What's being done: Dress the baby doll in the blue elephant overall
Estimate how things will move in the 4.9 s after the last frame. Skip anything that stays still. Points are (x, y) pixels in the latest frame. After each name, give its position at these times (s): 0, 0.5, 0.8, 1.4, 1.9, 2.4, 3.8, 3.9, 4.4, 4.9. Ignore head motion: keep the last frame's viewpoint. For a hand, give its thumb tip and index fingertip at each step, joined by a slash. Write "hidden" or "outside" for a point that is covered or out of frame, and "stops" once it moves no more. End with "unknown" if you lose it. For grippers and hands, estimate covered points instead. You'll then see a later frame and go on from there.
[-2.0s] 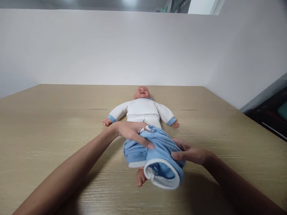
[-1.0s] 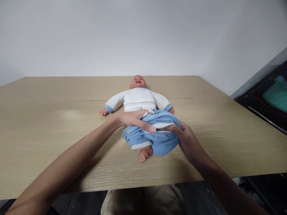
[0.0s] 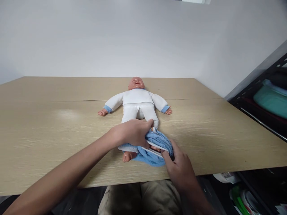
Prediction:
blue elephant overall: (150, 149) (145, 137) (144, 130) (140, 130) (139, 132) (141, 120) (139, 127) (139, 126) (139, 124) (136, 125)
left hand: (152, 149)/(150, 131) (148, 138)/(150, 122) (144, 133)/(145, 127) (129, 124)/(128, 120) (123, 119)/(127, 117) (128, 98)/(127, 101) unknown
right hand: (163, 149)/(162, 142) (158, 139)/(162, 125) (159, 133)/(157, 128) (157, 116)/(156, 117) (155, 119)/(152, 118) (153, 104)/(152, 106) (152, 108)/(150, 113) (151, 109)/(150, 113) (150, 104)/(151, 110) (151, 103)/(149, 104)

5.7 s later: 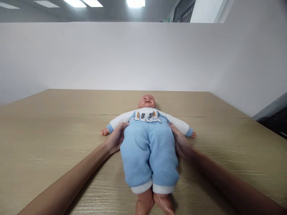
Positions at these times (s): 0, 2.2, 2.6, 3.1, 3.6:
blue elephant overall: (149, 148) (151, 143) (152, 142) (149, 145) (150, 145)
left hand: (130, 125)/(130, 127) (133, 121)/(132, 125) (132, 118)/(136, 120) (131, 118)/(133, 121) (128, 117)/(130, 120)
right hand: (167, 123)/(164, 121) (168, 120)/(166, 119) (169, 122)/(165, 118) (169, 122)/(169, 125) (167, 111)/(167, 115)

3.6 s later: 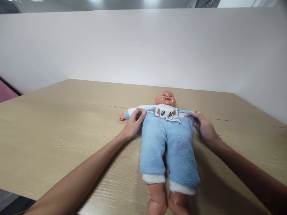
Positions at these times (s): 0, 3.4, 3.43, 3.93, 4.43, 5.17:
blue elephant overall: (167, 143) (163, 142) (163, 142) (164, 144) (163, 146) (163, 149)
left hand: (146, 112)/(147, 115) (146, 103)/(149, 106) (146, 103)/(149, 106) (153, 107)/(152, 109) (170, 103)/(168, 103) (188, 116)/(191, 110)
right hand: (189, 109)/(187, 114) (164, 107)/(160, 104) (164, 107)/(160, 104) (165, 109)/(169, 109) (206, 141)/(207, 128) (186, 116)/(185, 110)

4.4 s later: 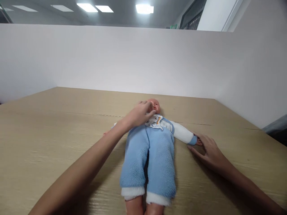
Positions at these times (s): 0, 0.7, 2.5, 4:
left hand: (155, 111)/(153, 111) (171, 124)/(172, 118) (158, 115)/(159, 113) (130, 127)/(129, 131)
right hand: (190, 147)/(191, 133) (170, 123)/(169, 118) unknown

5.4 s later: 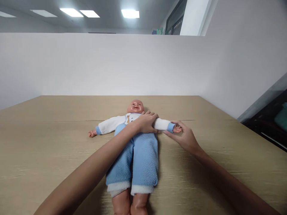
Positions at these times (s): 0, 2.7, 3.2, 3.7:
baby doll in white top: (135, 133) hidden hidden (122, 124)
blue elephant overall: (134, 154) (98, 140) (107, 140) (116, 140)
right hand: (166, 132)/(169, 123) (128, 129)/(130, 130) (147, 144)/(145, 143) (150, 147)/(148, 147)

